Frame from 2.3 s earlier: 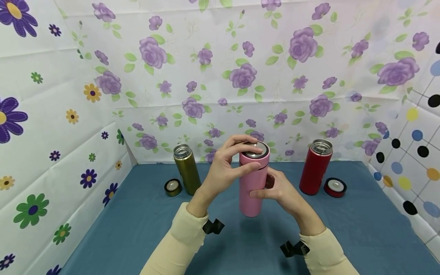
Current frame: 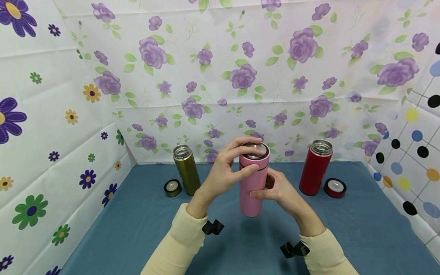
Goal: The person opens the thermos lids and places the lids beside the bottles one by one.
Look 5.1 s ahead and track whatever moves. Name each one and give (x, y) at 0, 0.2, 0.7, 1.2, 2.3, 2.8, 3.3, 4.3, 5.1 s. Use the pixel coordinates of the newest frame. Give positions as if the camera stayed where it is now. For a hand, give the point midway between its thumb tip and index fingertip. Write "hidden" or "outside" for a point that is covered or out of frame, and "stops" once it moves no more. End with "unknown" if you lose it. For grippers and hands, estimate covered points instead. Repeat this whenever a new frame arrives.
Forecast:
pink thermos lid: (254, 154) (254, 155) (254, 155) (253, 155) (245, 146) (243, 144) (237, 144) (220, 154) (206, 169)
left hand: (256, 159) (256, 159) (257, 160) (256, 159) (245, 146) (245, 145) (240, 144) (214, 155) (199, 169)

